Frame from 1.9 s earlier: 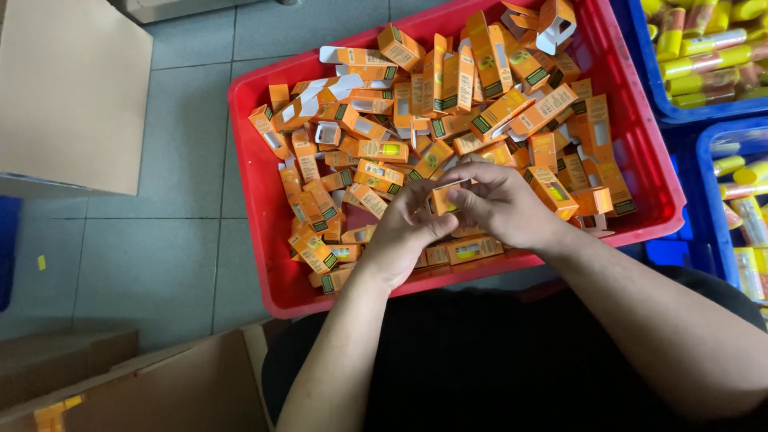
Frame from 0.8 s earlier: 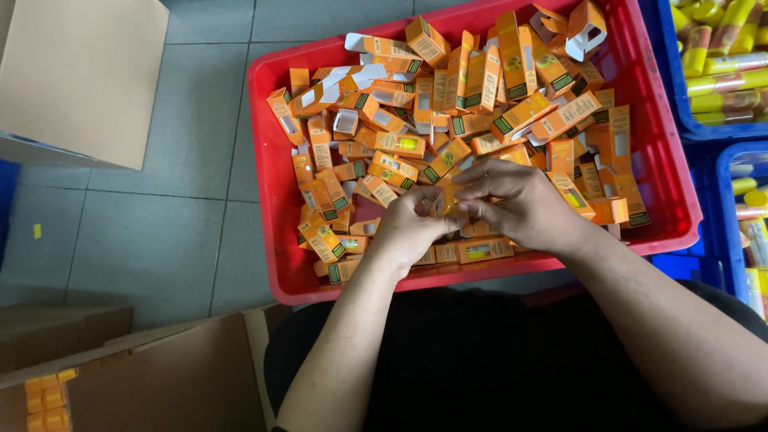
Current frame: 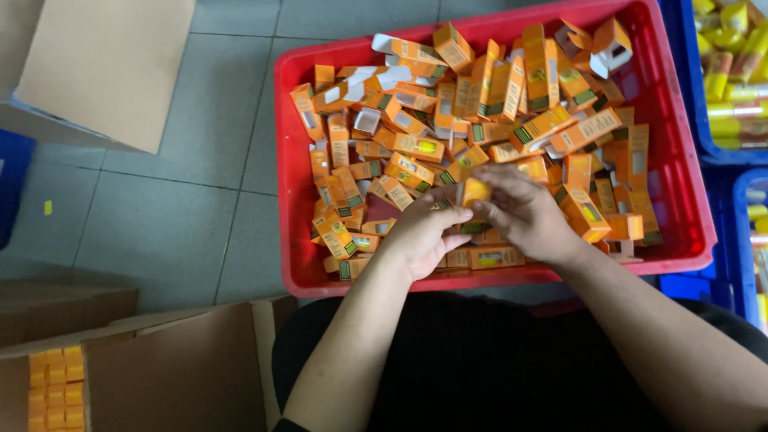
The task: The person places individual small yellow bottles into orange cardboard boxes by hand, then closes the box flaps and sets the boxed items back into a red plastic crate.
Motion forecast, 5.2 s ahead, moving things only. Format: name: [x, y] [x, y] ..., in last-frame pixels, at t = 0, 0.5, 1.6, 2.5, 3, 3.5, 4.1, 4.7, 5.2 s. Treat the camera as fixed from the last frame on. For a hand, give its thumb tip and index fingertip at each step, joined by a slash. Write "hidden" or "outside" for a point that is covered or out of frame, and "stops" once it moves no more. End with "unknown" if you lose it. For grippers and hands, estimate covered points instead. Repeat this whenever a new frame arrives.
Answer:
orange cardboard box: [475, 192] [483, 192] [463, 187] [397, 237] stops
orange cardboard box: [366, 122] [366, 122] [366, 122] [366, 122] [360, 115] [439, 188] [290, 174] [279, 176] [272, 176]
left hand: [478, 209]/[462, 187] [500, 213]/[486, 175] [477, 203]/[460, 162] [417, 218]/[397, 192] [369, 124]/[353, 124] [452, 188]/[425, 181] [309, 167]/[297, 174] [277, 163]/[267, 159] [266, 164]/[260, 158]
right hand: [472, 206]/[470, 173] [506, 174]/[492, 159] [490, 182]/[475, 162] [445, 253]/[438, 237] [432, 242]/[443, 242] [445, 216]/[452, 181] [515, 189]/[514, 159] [424, 234]/[438, 208] [434, 190]/[446, 186]

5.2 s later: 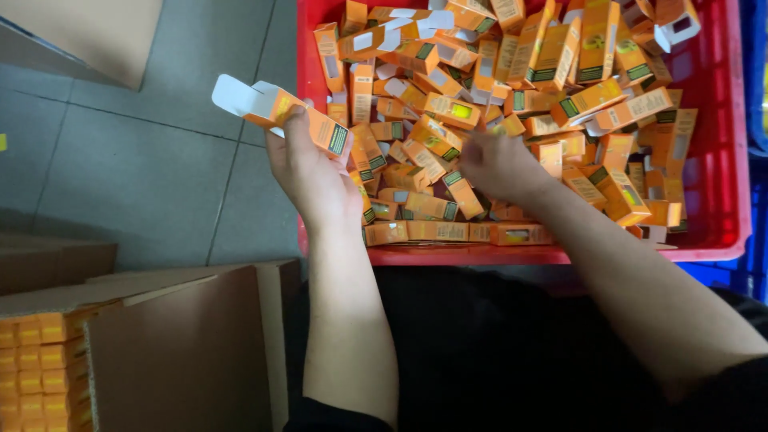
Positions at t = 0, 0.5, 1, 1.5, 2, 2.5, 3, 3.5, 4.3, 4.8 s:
orange cardboard box: [304, 121] [312, 122] [313, 123] [321, 119] [466, 124] [570, 184] [556, 186] [558, 177] [572, 185] [583, 188]
small yellow bottle: hidden hidden hidden hidden [546, 172] [650, 166] [585, 160] [556, 168] hidden hidden
left hand: [298, 105]/[286, 97] [314, 104]/[302, 99] [312, 105]/[303, 101] [321, 100]/[314, 98] [482, 150]/[470, 130] [554, 212]/[553, 169] [553, 206]/[542, 158] [553, 199]/[544, 149] [558, 210]/[527, 135] [574, 218]/[529, 136]
right hand: [463, 162]/[474, 160] [452, 200]/[465, 180] [451, 191]/[463, 175] [462, 197]/[465, 195] [520, 212]/[543, 161] [691, 170]/[665, 130] [572, 176]/[610, 138] [606, 143]/[581, 150] [567, 190]/[538, 151] [588, 206]/[549, 154]

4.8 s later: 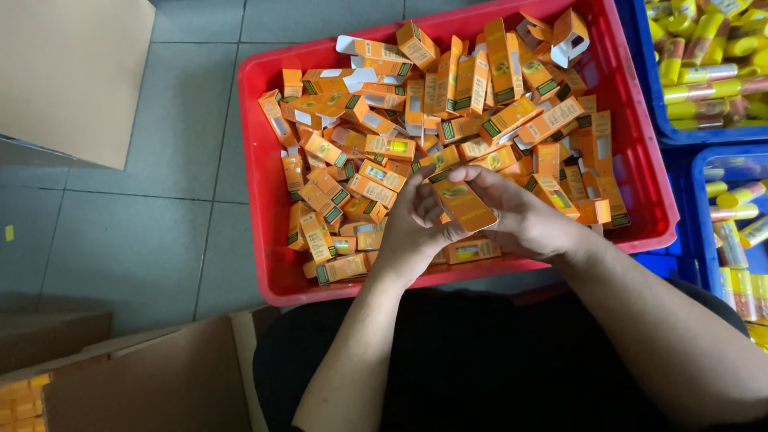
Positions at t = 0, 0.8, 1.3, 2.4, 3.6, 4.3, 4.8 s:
orange cardboard box: [464, 204] [462, 202] [456, 201] [450, 207] [435, 210] [375, 205] [388, 181]
orange cardboard box: [553, 196] [553, 196] [553, 196] [553, 196] [553, 196] [553, 196] [503, 198]
left hand: [477, 230]/[437, 165] [468, 223]/[427, 160] [467, 219]/[435, 171] [451, 221]/[434, 207] [450, 220]/[436, 208] [368, 208]/[345, 197] [441, 239]/[432, 193]
right hand: [479, 218]/[449, 177] [476, 227]/[454, 180] [471, 219]/[455, 177] [449, 219]/[434, 197] [445, 207]/[427, 191] [434, 211]/[433, 166] [505, 191]/[516, 173]

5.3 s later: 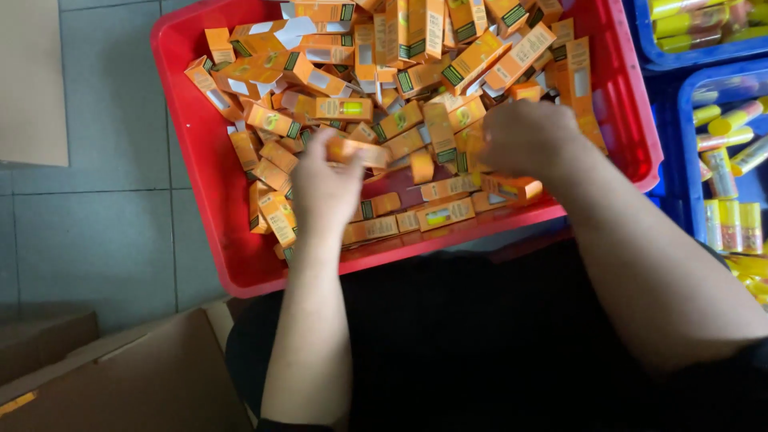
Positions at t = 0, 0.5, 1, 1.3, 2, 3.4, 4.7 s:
orange cardboard box: hidden hidden hidden [470, 138] [471, 147] [362, 119] [346, 119]
orange cardboard box: [358, 152] [279, 150] [279, 150] [279, 150] [279, 150] [279, 150] hidden
orange cardboard box: [480, 150] [458, 155] [440, 164] hidden hidden hidden hidden
left hand: [362, 153]/[332, 135] [419, 192]/[401, 158] [414, 194]/[390, 155] [429, 189]/[421, 162] [463, 190]/[432, 121] [385, 144]/[356, 124] [373, 144]/[344, 119]
right hand: [496, 144]/[508, 145] [469, 168]/[482, 140] [478, 196]/[488, 145] [471, 167]/[479, 133] [489, 155]/[477, 112] [498, 100]/[516, 73] [486, 184]/[509, 172]

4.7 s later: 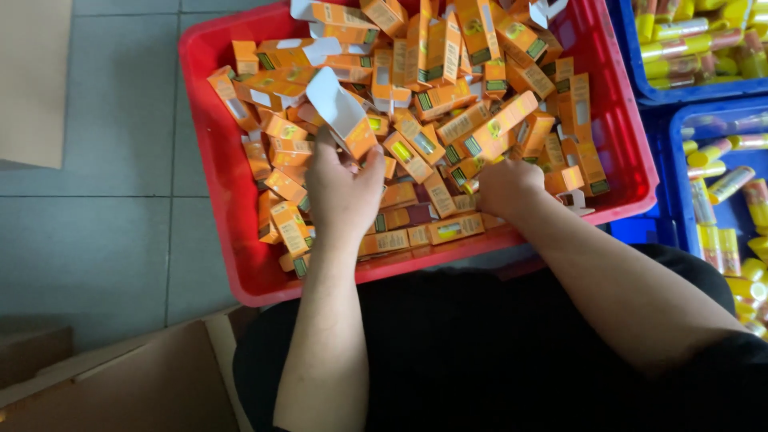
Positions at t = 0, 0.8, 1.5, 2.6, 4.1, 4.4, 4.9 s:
orange cardboard box: [350, 126] [398, 138] [405, 152] [421, 171] [395, 149] [398, 149] [382, 158]
small yellow bottle: [473, 186] [519, 105] [484, 92] [505, 74] [403, 142] [408, 144] [388, 153]
left hand: [375, 151]/[348, 126] [403, 170]/[389, 142] [410, 177]/[398, 152] [437, 193]/[407, 158] [425, 176]/[399, 136] [393, 152]/[385, 134] [384, 158]/[389, 140]
right hand: [475, 200]/[496, 190] [569, 81]/[544, 65] [542, 70]/[520, 48] [548, 66]/[546, 35] [405, 182]/[403, 134] [413, 166]/[404, 128] [386, 166]/[383, 140]

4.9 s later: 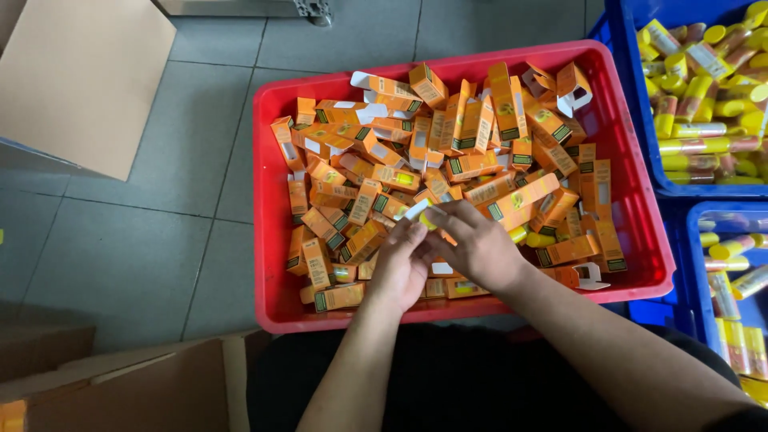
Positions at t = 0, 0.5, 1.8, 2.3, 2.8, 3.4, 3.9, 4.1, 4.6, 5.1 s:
orange cardboard box: [422, 223] [431, 236] [444, 236] [447, 243] [452, 233] [441, 236] [441, 240] [435, 236] [349, 225] [351, 237]
small yellow bottle: [428, 220] [437, 239] hidden hidden hidden hidden hidden hidden hidden hidden
left hand: [424, 223]/[426, 207] [453, 250]/[437, 216] [444, 242]/[440, 223] [442, 247]/[442, 228] [465, 254]/[436, 222] [449, 255]/[434, 231] [454, 256]/[431, 234] [444, 255]/[425, 236] [357, 241]/[332, 234] [460, 268]/[448, 239]
right hand: [428, 231]/[428, 210] [447, 240]/[432, 224] [447, 251]/[440, 229] [446, 256]/[439, 236] [455, 244]/[447, 213] [444, 237]/[437, 229] [458, 235]/[450, 238] [452, 247]/[433, 233] [462, 261]/[469, 236] [473, 220]/[471, 216]

